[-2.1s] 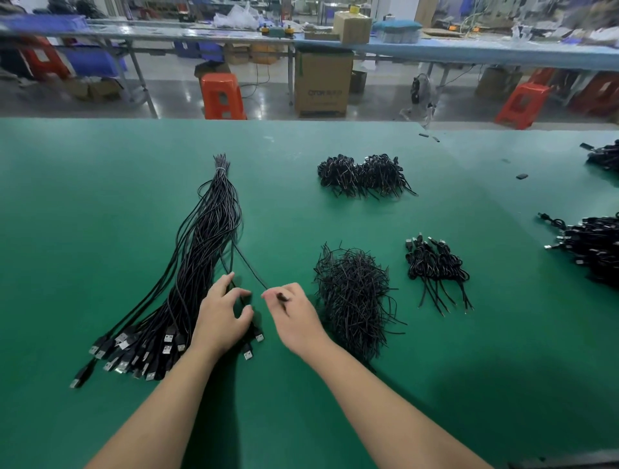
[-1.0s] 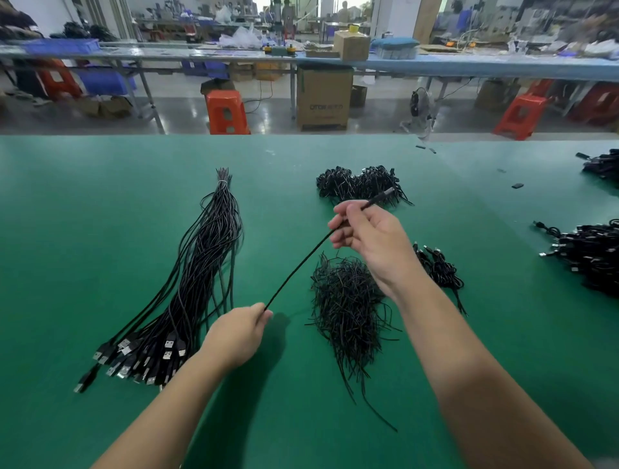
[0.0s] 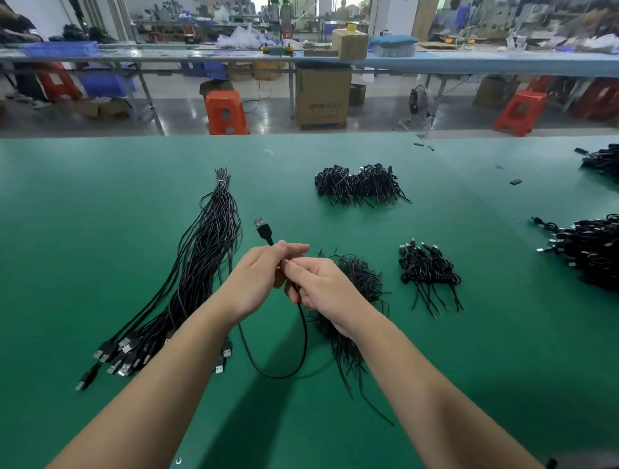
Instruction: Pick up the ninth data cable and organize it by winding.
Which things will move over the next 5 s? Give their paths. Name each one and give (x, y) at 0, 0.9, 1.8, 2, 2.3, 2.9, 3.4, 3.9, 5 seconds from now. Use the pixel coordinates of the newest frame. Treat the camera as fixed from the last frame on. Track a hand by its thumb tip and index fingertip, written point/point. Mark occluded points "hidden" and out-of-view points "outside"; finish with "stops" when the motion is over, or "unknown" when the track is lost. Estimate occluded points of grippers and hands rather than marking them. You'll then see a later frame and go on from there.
black USB cable: (298, 363) (287, 305) (276, 298) (277, 299) (249, 260) (280, 292) (264, 270) (266, 274) (278, 291)
left hand: (280, 241)/(309, 246) (285, 299)/(285, 322) (281, 294)/(279, 323) (276, 298)/(269, 319) (233, 231)/(260, 232) (276, 298)/(274, 318) (265, 267)/(282, 262) (259, 243)/(278, 253) (269, 276)/(274, 300)
right hand: (284, 260)/(281, 288) (292, 272)/(292, 288) (286, 286)/(287, 300) (284, 291)/(283, 302) (275, 288)/(277, 305) (286, 280)/(287, 291) (292, 278)/(292, 294) (277, 296)/(274, 317) (278, 306)/(282, 299)

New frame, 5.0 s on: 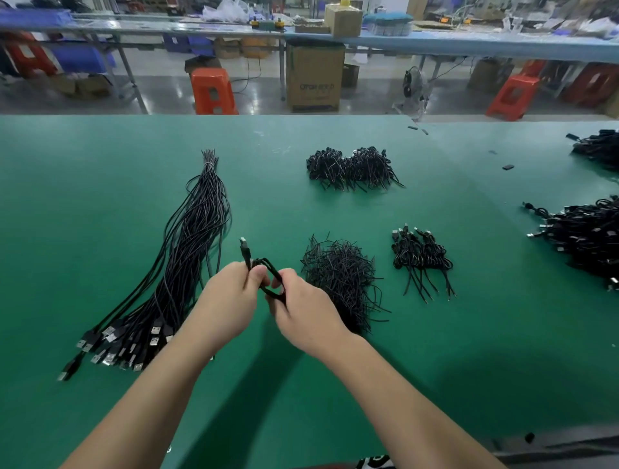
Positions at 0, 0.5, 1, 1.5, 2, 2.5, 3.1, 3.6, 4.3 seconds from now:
black USB cable: (269, 278) (262, 273) (273, 259) (342, 241) (333, 249) (309, 262) (299, 260) (282, 272) (287, 267)
black twist tie: hidden hidden hidden hidden (302, 306) (287, 284) (292, 291) (284, 254) (287, 277)
left hand: (260, 262)/(265, 287) (271, 269)/(267, 282) (290, 256)/(286, 263) (300, 301)/(297, 299) (296, 301)/(294, 306) (278, 294)/(277, 299) (286, 292)/(287, 304) (274, 267)/(271, 280) (273, 281)/(273, 284)
right hand: (269, 293)/(273, 285) (268, 293)/(269, 295) (286, 266)/(280, 285) (342, 248)/(338, 265) (337, 253)/(333, 273) (310, 269)/(302, 287) (302, 270)/(294, 288) (285, 280)/(286, 298) (292, 273)/(299, 287)

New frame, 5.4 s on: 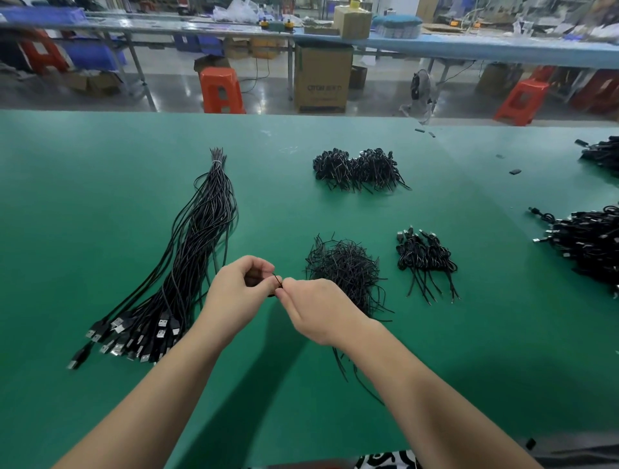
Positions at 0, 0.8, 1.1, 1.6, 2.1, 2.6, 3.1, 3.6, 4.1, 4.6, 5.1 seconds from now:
black USB cable: (276, 287) (286, 285) (293, 287) (301, 279) (299, 281) (289, 262) (299, 279) (289, 274) (281, 265) (295, 288) (297, 275)
black twist tie: (278, 280) (284, 278) (286, 276) (294, 271) (291, 272) (279, 265) (289, 266) (285, 268) (275, 267) (287, 272) (285, 269)
left hand: (276, 279)/(274, 275) (281, 271)/(281, 276) (276, 291)/(271, 286) (287, 272)/(281, 274) (283, 271)/(277, 277) (278, 267)/(275, 275) (282, 269)/(284, 275) (274, 266)/(277, 271) (270, 269)/(273, 276) (275, 278)/(275, 281) (275, 267)/(279, 272)
right hand: (276, 289)/(288, 298) (295, 296)/(292, 293) (288, 297)/(287, 301) (291, 270)/(282, 278) (288, 273)/(283, 282) (283, 270)/(280, 267) (294, 262)/(285, 259) (286, 265)/(283, 278) (280, 273)/(277, 264) (282, 266)/(283, 272) (296, 258)/(283, 263)

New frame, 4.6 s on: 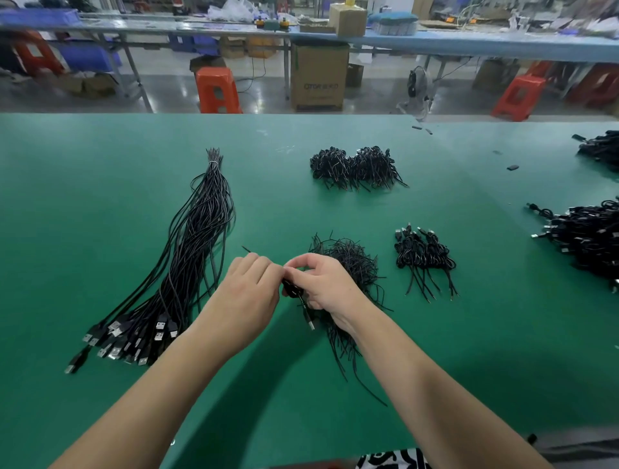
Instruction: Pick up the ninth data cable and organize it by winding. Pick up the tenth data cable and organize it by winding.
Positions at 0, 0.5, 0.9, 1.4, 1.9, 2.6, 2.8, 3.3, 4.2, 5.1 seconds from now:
black USB cable: (292, 288) (293, 275) (282, 272) (285, 284) (293, 287) (383, 250) (414, 237) (424, 247) (427, 250) (427, 250)
black twist tie: (284, 273) (282, 269) (279, 267) (284, 273) (290, 280) (382, 246) hidden hidden hidden hidden
left hand: (272, 279)/(273, 282) (273, 267)/(276, 272) (271, 268)/(271, 273) (269, 276)/(273, 275) (280, 278)/(263, 270) (264, 291)/(254, 276) (263, 292)/(253, 278) (262, 294)/(252, 281) (253, 286)/(254, 277) (213, 295)/(205, 278)
right hand: (279, 266)/(281, 272) (293, 258)/(280, 264) (285, 265)/(280, 265) (284, 276)/(273, 281) (292, 283)/(279, 281) (377, 245)/(380, 248) (411, 233)/(423, 240) (430, 244)/(438, 243) (273, 290)/(274, 289) (264, 312)/(266, 297)

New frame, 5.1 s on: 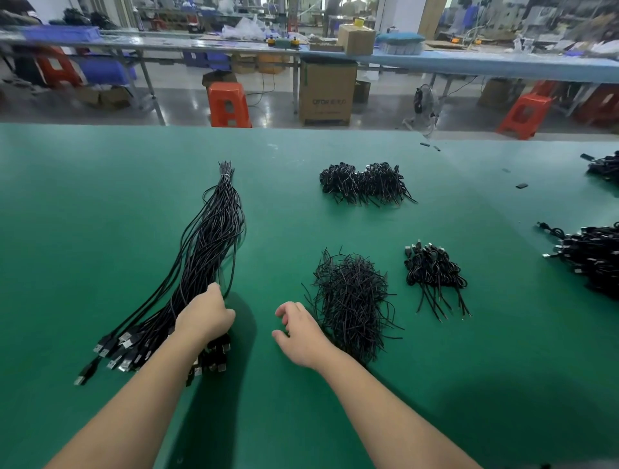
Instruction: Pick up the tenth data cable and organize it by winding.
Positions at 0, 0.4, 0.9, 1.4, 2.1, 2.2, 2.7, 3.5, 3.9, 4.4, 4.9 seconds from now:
black USB cable: (230, 280) (248, 281) (273, 310) (273, 304) (287, 322) (277, 325) (258, 309) (311, 340) (307, 343) (288, 293) (277, 280)
left hand: (223, 308)/(215, 290) (255, 316)/(259, 307) (269, 302)/(281, 303) (270, 287)/(278, 296) (291, 283)/(298, 294) (276, 271)/(282, 281) (208, 241)/(219, 248) (259, 249)/(288, 258) (256, 252)/(286, 259) (279, 280)/(285, 316) (260, 246)/(284, 251)
right hand: (273, 328)/(276, 312) (274, 331)/(269, 298) (268, 322)/(273, 336) (267, 326)/(268, 339) (262, 339)/(262, 345) (259, 352)/(268, 366) (276, 331)/(283, 353) (264, 267)/(259, 290) (260, 273)/(257, 297) (287, 262)/(294, 283) (279, 274)/(284, 295)

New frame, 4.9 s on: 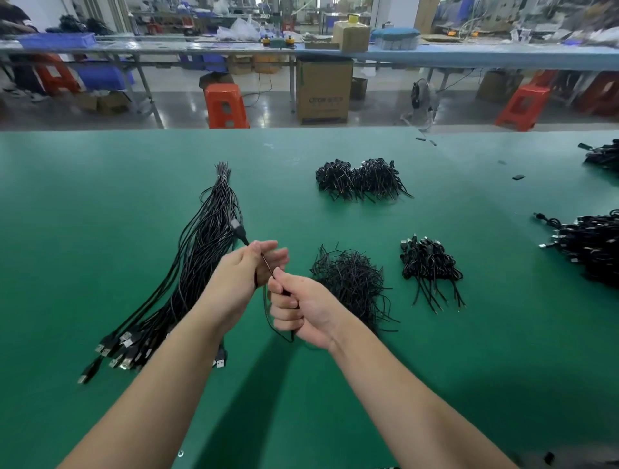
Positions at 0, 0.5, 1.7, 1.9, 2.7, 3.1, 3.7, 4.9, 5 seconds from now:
black USB cable: (270, 276) (275, 293) (288, 262) (290, 256) (260, 255) (279, 268) (286, 278) (279, 269) (280, 268)
left hand: (253, 243)/(277, 247) (280, 293)/(285, 319) (281, 270)/(282, 291) (284, 258)/(289, 271) (252, 222)/(269, 230) (278, 241)/(294, 250) (298, 254)/(310, 274) (288, 268)/(288, 285) (289, 266)/(290, 281)
right hand: (273, 270)/(276, 290) (286, 277)/(291, 295) (299, 256)/(298, 271) (300, 251)/(300, 269) (296, 277)/(306, 299) (278, 281)/(279, 257) (272, 297)/(280, 280) (289, 282)/(285, 295) (291, 280)/(291, 292)

